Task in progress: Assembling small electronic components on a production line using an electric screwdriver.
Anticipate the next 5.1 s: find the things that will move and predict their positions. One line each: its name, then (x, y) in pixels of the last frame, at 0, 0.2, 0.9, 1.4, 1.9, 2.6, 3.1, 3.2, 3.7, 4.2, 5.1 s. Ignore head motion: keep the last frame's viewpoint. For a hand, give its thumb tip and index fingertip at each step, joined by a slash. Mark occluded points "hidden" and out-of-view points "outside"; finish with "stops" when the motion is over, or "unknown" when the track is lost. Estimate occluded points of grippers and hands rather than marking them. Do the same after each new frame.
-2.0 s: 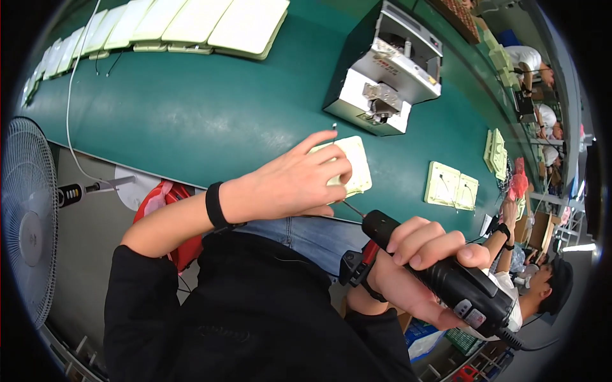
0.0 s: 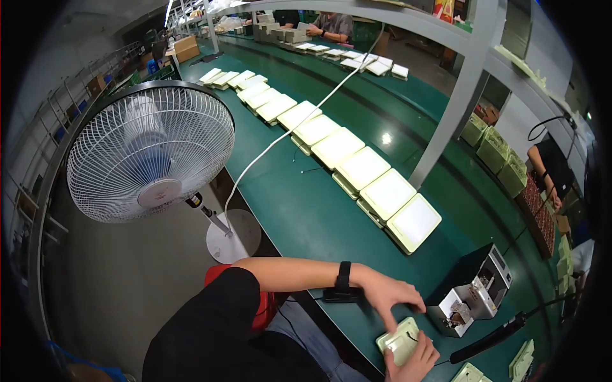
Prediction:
pale green back cover: (401, 342) (410, 336) (413, 342) (426, 347) (424, 351) stops
pale green rectangular frame: hidden hidden (408, 333) (411, 300) (404, 319) (379, 322) stops
white LED panel with wire: hidden hidden hidden (402, 301) (391, 320) (398, 356) (393, 340) (393, 338) (420, 302) (413, 312) (398, 353)
left hand: (391, 327)/(419, 310) (382, 343)/(427, 313) (396, 346)/(440, 308) (422, 279)/(431, 290) (412, 303)/(425, 311) (404, 297)/(410, 296) (393, 324)/(418, 319) (394, 323)/(415, 319) (415, 283)/(426, 282) (413, 282)/(416, 287) (406, 320)/(413, 323)
right hand: (385, 353)/(421, 331) (397, 343)/(427, 334) (413, 356)/(416, 355) (411, 361)/(415, 364) (397, 330)/(411, 329) (424, 357)/(423, 337) (417, 333)/(409, 320) (415, 331)/(407, 322) (419, 330)/(416, 318) (416, 335)/(404, 324) outside/(401, 349)

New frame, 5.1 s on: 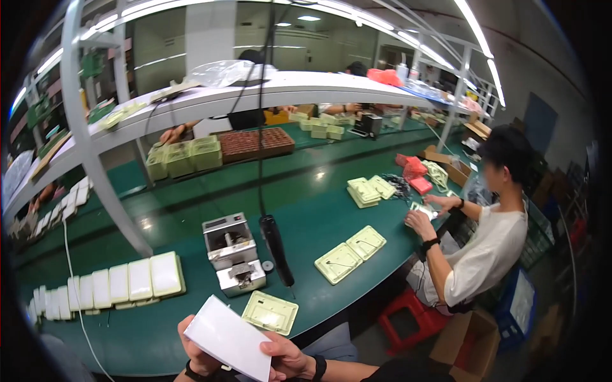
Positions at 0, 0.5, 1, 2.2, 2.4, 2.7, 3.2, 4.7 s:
white LED panel with wire: (229, 339) (223, 335) (211, 342) (241, 343) (246, 350) (251, 353) (256, 334) (220, 325)
left hand: (195, 326)/(211, 319) (188, 322)/(203, 321) (211, 346)/(205, 352) (244, 344)/(235, 342) (237, 338)/(230, 331) (242, 347)/(240, 344) (240, 340)/(236, 337) (190, 329)/(196, 322)
right hand: (263, 340)/(236, 333) (258, 339)/(222, 346) (225, 366)/(207, 308) (235, 344)/(221, 313) (244, 344)/(238, 329) (254, 340)/(268, 344) (264, 326)/(265, 324) (242, 330)/(236, 323)

